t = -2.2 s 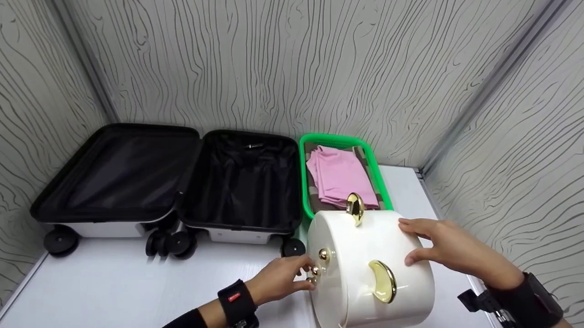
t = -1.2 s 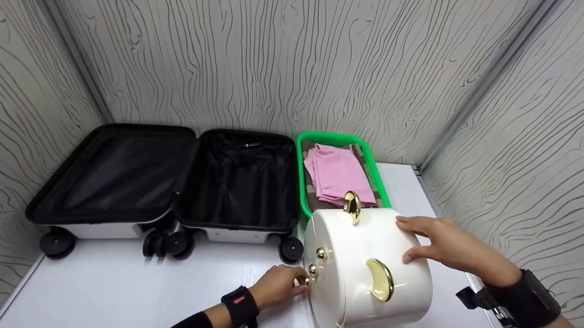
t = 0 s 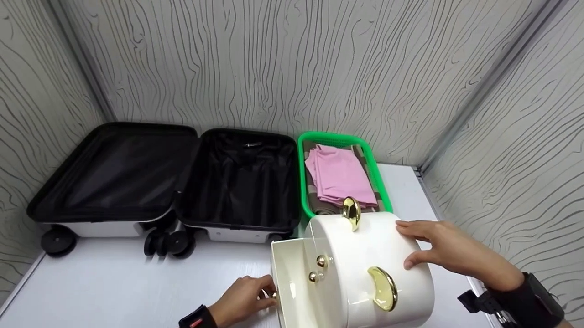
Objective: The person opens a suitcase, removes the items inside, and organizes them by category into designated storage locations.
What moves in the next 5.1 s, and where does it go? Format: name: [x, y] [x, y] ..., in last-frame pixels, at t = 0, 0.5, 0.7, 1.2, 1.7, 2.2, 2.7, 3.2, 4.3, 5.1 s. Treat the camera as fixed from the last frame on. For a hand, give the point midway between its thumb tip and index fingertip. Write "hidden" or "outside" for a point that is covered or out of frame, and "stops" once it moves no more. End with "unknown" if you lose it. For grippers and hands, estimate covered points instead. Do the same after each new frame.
black lipstick with gold band: [252, 144] [252, 144] [252, 144] [252, 144] [252, 144] [255, 144] [259, 143] [259, 148] [300, 263] [292, 290]
left hand: [284, 305] [276, 271] [270, 243] [261, 193] [258, 166] [255, 155] [261, 155] [268, 159] [300, 268] [293, 285]

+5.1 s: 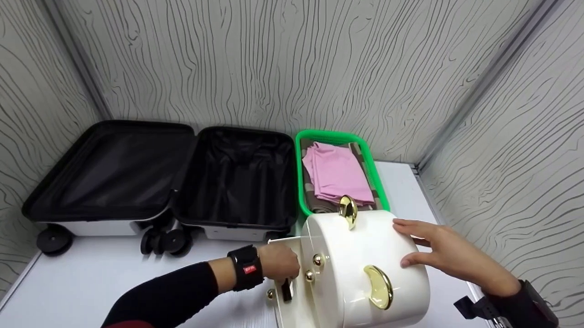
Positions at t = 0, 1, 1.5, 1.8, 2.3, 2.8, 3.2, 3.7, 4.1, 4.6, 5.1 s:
white cosmetic organizer with gold ears: [366, 269] [366, 269] [366, 269] [366, 269] [366, 269] [366, 269] [368, 268] [367, 269] [367, 270] [379, 271] [396, 277]
white organizer drawer with gold knob: [290, 287] [290, 283] [291, 282] [295, 282] [303, 284] [311, 285] [311, 279] [309, 279] [317, 283] [328, 287] [338, 292]
left hand: [289, 282] [277, 296] [280, 303] [289, 301] [302, 300] [316, 292] [316, 283] [317, 259] [346, 278] [369, 289] [369, 249]
right hand: [404, 251] [404, 250] [403, 250] [404, 250] [404, 250] [407, 252] [408, 251] [403, 241] [370, 215] [372, 216] [389, 221]

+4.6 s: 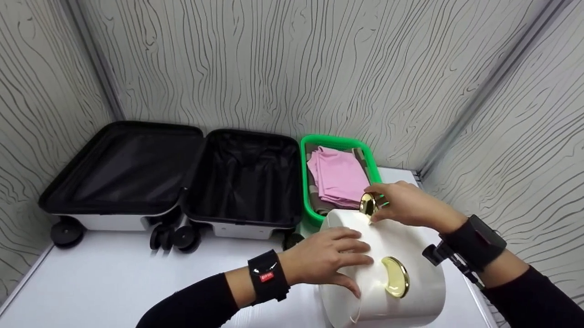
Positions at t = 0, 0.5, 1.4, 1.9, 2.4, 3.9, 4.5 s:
white cosmetic organizer with gold ears: [381, 268] [397, 274] [422, 272] [439, 258] [438, 250] [444, 217] [434, 181]
white organizer drawer with gold knob: [331, 284] [341, 288] [385, 293] [408, 287] [408, 288] hidden hidden
left hand: [372, 285] [372, 247] [401, 238] [419, 238] [410, 237] [245, 226] [242, 226]
right hand: [375, 215] [391, 221] [423, 220] [430, 208] [429, 204] [438, 182] [433, 155]

